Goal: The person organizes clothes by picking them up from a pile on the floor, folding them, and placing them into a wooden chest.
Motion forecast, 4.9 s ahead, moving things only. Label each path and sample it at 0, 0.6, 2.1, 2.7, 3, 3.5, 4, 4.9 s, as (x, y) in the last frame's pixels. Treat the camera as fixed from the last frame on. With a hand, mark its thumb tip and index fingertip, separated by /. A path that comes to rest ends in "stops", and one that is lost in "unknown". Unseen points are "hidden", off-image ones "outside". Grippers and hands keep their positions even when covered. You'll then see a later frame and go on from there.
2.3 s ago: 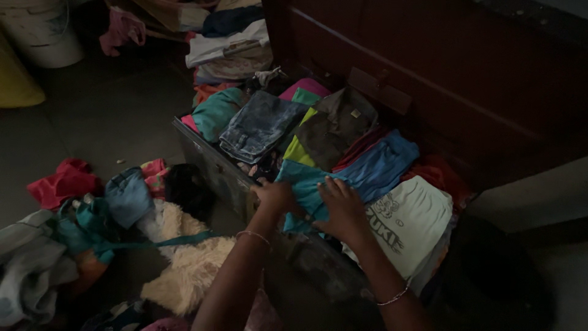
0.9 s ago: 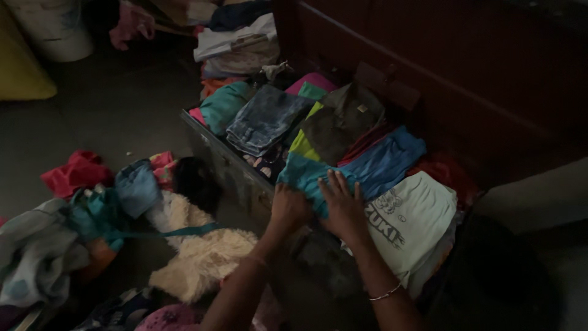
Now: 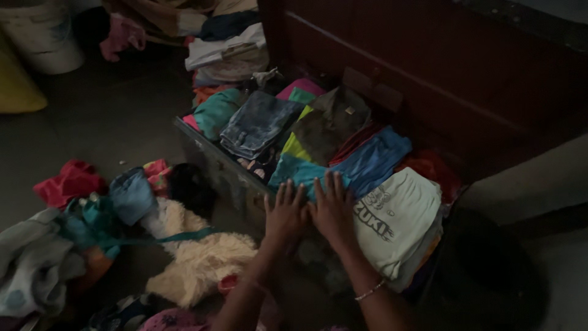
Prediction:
pink floral and red garment: (257, 300) (248, 302) (293, 290) (382, 204) (361, 206) (364, 207) (379, 206) (347, 199)
left hand: (307, 210)/(300, 183) (213, 258)/(197, 247) (282, 290)/(274, 252) (297, 185)/(298, 156) (303, 185)/(297, 166) (305, 192)/(301, 171) (295, 181)/(298, 159) (281, 176)/(277, 163)
right hand: (310, 203)/(316, 181) (250, 308)/(246, 301) (309, 295)/(309, 246) (447, 227)/(443, 195) (418, 223)/(424, 202) (350, 210)/(362, 201) (482, 190)/(474, 182) (442, 224)/(453, 213)

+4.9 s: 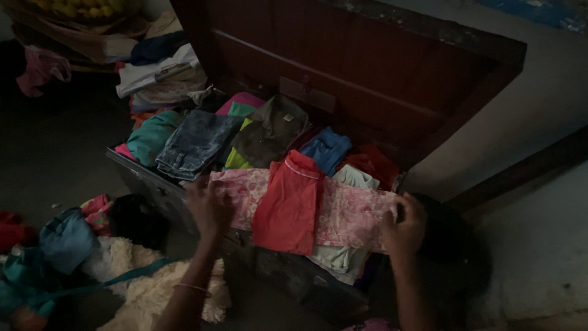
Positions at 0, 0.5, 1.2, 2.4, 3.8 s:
pink floral and red garment: (294, 207) (298, 208) (299, 207) (279, 203) (300, 206)
left hand: (227, 194)/(220, 182) (280, 206)/(267, 195) (281, 208)/(266, 195) (224, 215)/(219, 224) (281, 212)/(279, 203)
right hand: (388, 214)/(396, 202) (325, 222)/(327, 213) (392, 228)/(399, 222) (291, 226)/(296, 209) (352, 200)/(343, 197)

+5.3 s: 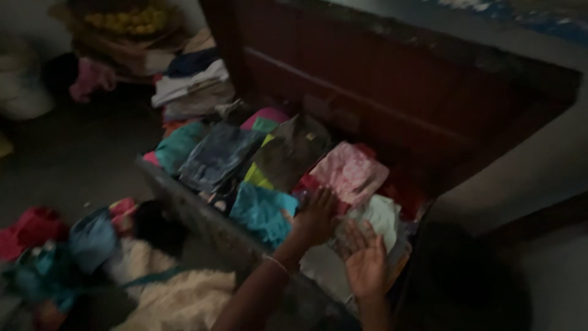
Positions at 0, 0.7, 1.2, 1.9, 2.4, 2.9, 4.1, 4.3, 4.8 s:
cream and white furry garment: (175, 292) (170, 307) (220, 315) outside (250, 326) (273, 323) outside outside (223, 316)
left hand: (337, 219)/(332, 193) (194, 320)/(176, 296) outside/(229, 318) (208, 322)/(209, 308) (233, 322)/(204, 273) (207, 311)/(183, 288) (245, 316)/(244, 288) (235, 322)/(241, 287) (175, 287)/(181, 257)
right hand: (381, 235)/(364, 220) (333, 258)/(332, 254) outside outside (286, 299)/(289, 279) (339, 278)/(340, 259) outside/(243, 321) (244, 330)/(249, 281) (267, 297)/(265, 264)

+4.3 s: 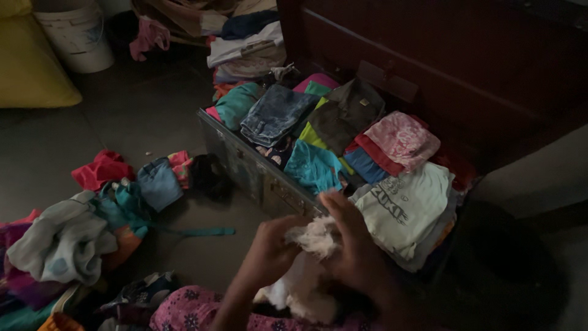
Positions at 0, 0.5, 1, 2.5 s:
cream and white furry garment: (305, 271) (306, 230) (348, 232) (356, 154)
left hand: (304, 245)/(309, 218) (254, 211)/(261, 187) (323, 244)/(338, 222) (365, 198)/(377, 169)
right hand: (315, 250)/(323, 210) (347, 217)/(343, 193) (366, 179)/(367, 139) (469, 170)/(459, 157)

